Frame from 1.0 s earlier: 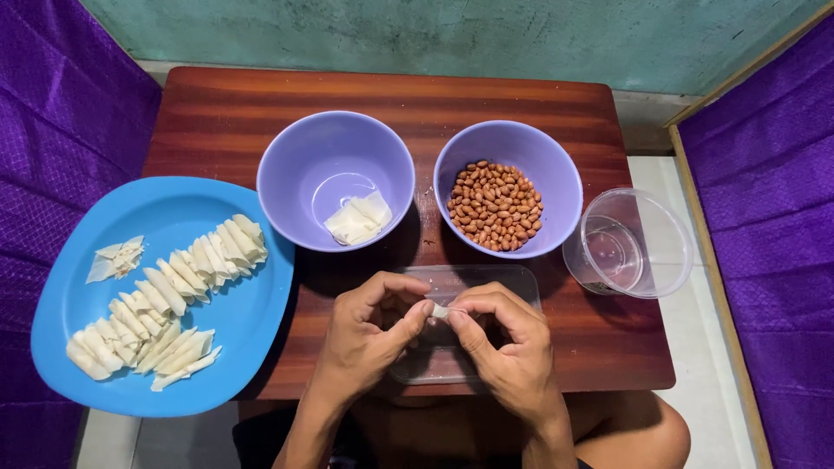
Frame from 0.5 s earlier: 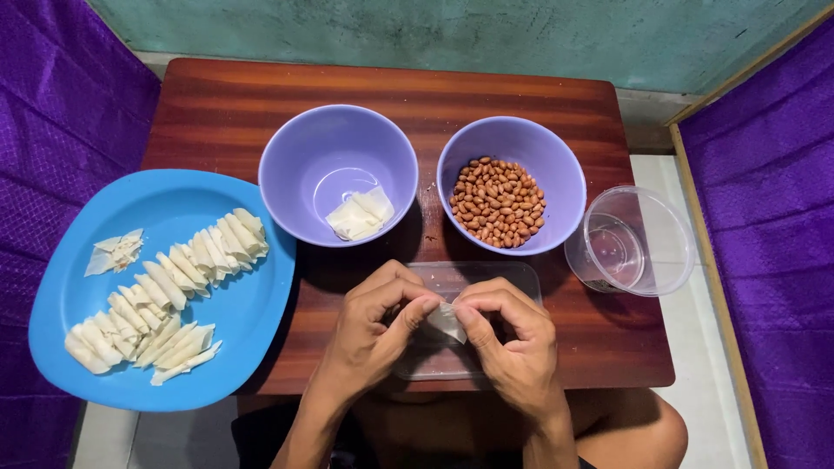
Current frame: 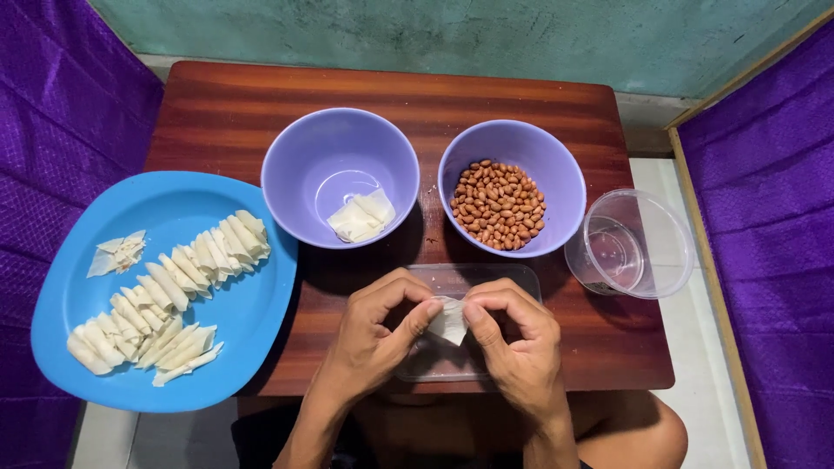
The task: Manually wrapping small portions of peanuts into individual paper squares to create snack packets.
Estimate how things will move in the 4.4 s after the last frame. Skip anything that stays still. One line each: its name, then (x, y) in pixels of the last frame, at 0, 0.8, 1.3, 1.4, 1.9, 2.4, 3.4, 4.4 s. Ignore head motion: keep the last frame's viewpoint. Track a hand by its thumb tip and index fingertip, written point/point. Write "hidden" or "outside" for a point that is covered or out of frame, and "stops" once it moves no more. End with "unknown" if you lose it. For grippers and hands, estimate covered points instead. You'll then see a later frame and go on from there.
small white paper square: (448, 320) (447, 315) (448, 311) (447, 310) (444, 317) (448, 315) (448, 289) (442, 308)
left hand: (437, 311)/(435, 317) (437, 312)/(440, 308) (433, 306)/(436, 307) (433, 306)/(436, 309) (435, 310)/(438, 311) (439, 316)/(437, 319) (433, 313)/(442, 298) (420, 307)/(436, 296)
right hand: (466, 313)/(462, 316) (464, 311)/(461, 311) (477, 302)/(508, 242) (473, 305)/(512, 237) (458, 315)/(451, 312) (462, 313)/(459, 312) (466, 320)/(465, 307) (471, 320)/(457, 311)

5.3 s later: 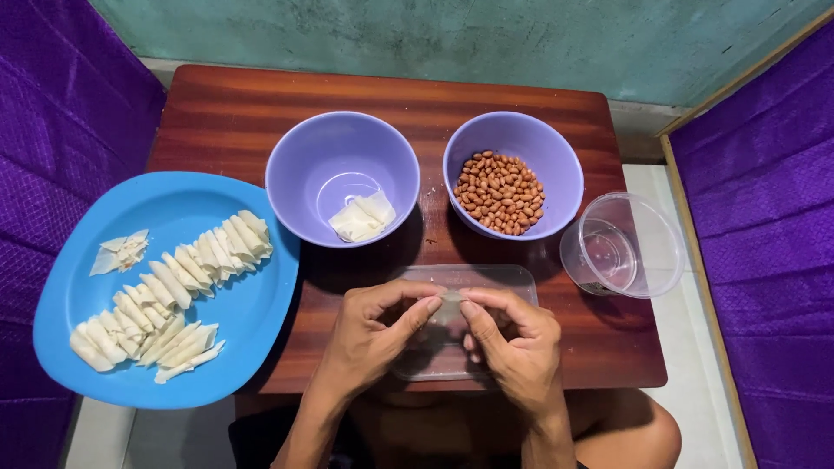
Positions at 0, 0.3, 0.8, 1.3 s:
left hand: (434, 311)/(444, 297) (430, 309)/(441, 296) (426, 302)/(436, 273) (422, 299)/(434, 268)
right hand: (466, 313)/(462, 300) (472, 324)/(462, 305) (471, 312)/(469, 290) (463, 314)/(465, 282)

